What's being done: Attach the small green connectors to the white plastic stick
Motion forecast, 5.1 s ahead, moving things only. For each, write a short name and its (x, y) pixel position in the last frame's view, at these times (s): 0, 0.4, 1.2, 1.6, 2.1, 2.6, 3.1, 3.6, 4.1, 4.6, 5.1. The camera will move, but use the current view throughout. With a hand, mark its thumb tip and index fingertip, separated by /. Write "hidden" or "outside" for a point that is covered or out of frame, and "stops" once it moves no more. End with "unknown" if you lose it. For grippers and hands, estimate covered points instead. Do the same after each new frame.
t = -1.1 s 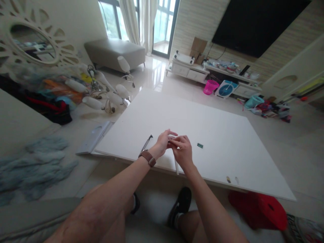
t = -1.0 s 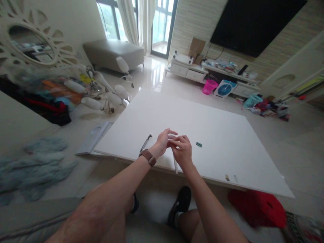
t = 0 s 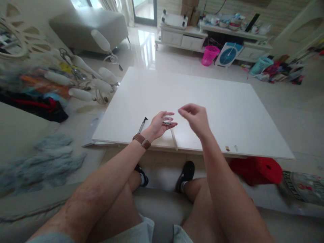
white toothbrush with dark bristles: (174, 137) (174, 137) (174, 137) (174, 137) (174, 137) (174, 137) (174, 134) (181, 121) (176, 116) (180, 115) (181, 114)
small green razor cartridge: (167, 124) (167, 123) (179, 114) (179, 118) (179, 119) (171, 118) (164, 114) (163, 110) (165, 113) stops
left hand: (167, 112)/(174, 115) (168, 112)/(174, 115) (162, 121)/(163, 117) (131, 122)/(133, 119) (137, 118)/(137, 114) (172, 117)/(172, 120) (166, 114)/(166, 114) (166, 114)/(164, 112) (166, 115)/(167, 116) stops
right hand: (179, 109)/(180, 112) (170, 124)/(168, 126) (179, 116)/(179, 117) (179, 120)/(177, 118) (182, 119)/(183, 119) (173, 122)/(171, 122) (173, 133)/(177, 133) (181, 123)/(180, 121) (177, 115)/(176, 118) stops

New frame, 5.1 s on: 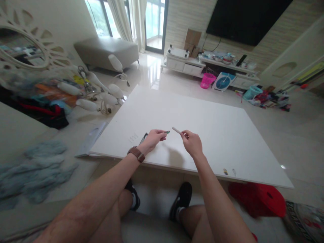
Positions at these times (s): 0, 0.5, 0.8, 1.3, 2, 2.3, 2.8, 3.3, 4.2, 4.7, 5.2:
white toothbrush with dark bristles: (181, 134) (177, 135) (179, 135) (183, 134) (184, 133) (184, 131) (180, 136) (183, 134) (185, 134) (179, 142) (186, 135)
small green razor cartridge: (168, 132) (168, 133) (169, 133) (169, 133) (172, 133) (172, 132) (170, 134) (172, 134) (171, 134) (170, 133) (162, 127)
left hand: (169, 135)/(169, 135) (169, 135)/(170, 136) (169, 136)/(169, 136) (170, 136)/(170, 136) (175, 136)/(173, 136) (173, 133)/(171, 134) (171, 135)/(170, 136) (172, 136)/(171, 137) (172, 136)/(171, 138) (171, 135)/(170, 136) (164, 126)/(162, 128)
right hand: (179, 135)/(178, 136) (178, 135)/(177, 137) (179, 135)/(178, 136) (182, 134)/(181, 135) (175, 133)/(176, 135) (181, 129)/(177, 132) (179, 134)/(178, 137) (181, 133)/(180, 137) (183, 132)/(182, 136) (178, 142)/(180, 147) (186, 132)/(183, 137)

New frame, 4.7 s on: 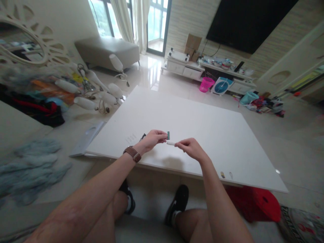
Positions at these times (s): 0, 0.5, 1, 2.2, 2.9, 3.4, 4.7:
white toothbrush with dark bristles: (177, 144) (183, 138) (160, 151) (179, 135) (175, 145) (180, 139) (176, 144)
small green razor cartridge: (168, 135) (161, 129) (156, 122) (164, 131) stops
left hand: (170, 137)/(168, 139) (162, 129)/(161, 130) (156, 123)/(155, 124) (164, 132)/(164, 133) stops
right hand: (176, 144)/(177, 150) (185, 135)/(181, 140) (162, 154)/(157, 152) (177, 134)/(178, 137) (174, 145)/(176, 149) (179, 137)/(180, 140) (176, 144)/(176, 145)

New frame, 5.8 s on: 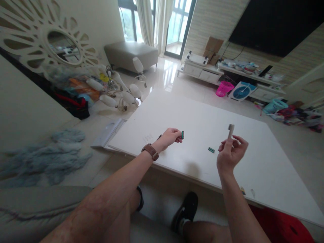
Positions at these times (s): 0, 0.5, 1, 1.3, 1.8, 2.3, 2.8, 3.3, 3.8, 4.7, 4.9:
white toothbrush with dark bristles: (229, 138) (210, 139) (199, 144) (197, 144) (200, 142) (194, 147) (200, 144) (201, 143) (195, 147) stops
small green razor cartridge: (182, 135) (183, 135) (183, 138) (184, 139) (183, 140) (184, 141) (185, 144) (184, 143) (184, 144) (183, 141) (184, 142)
left hand: (181, 135)/(182, 138) (181, 135)/(182, 138) (182, 138)/(183, 140) (182, 139)/(183, 140) (181, 139)/(183, 141) (181, 141)/(182, 144) stops
right hand: (229, 138)/(232, 137) (209, 139)/(211, 138) (200, 142)/(199, 144) (196, 144)/(196, 147) (200, 142)/(199, 144) (195, 145)/(194, 149) (198, 144)/(197, 147) (199, 144)/(198, 147) (196, 146)/(195, 148) (192, 151)/(192, 154) (194, 149)/(193, 153)

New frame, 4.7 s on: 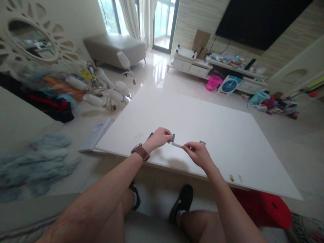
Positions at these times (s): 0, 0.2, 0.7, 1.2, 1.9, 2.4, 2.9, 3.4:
white toothbrush with dark bristles: (182, 146) (184, 145) (185, 144) (175, 151) (173, 157) stops
small green razor cartridge: (173, 138) (174, 138) (174, 139) (173, 135) (174, 137) (179, 142) (179, 141) (201, 148)
left hand: (171, 137)/(172, 141) (172, 138)/(173, 141) (172, 138)/(173, 141) (173, 134)/(173, 135) (174, 136)/(174, 138) (178, 142)/(179, 144) (179, 146)/(180, 144) (178, 145)/(180, 144)
right hand: (183, 146)/(183, 150) (184, 145)/(184, 148) (185, 144)/(184, 148) (177, 152)/(175, 152) (182, 137)/(181, 138) (179, 142)/(179, 139) (179, 142)/(178, 140) (201, 150)/(201, 149)

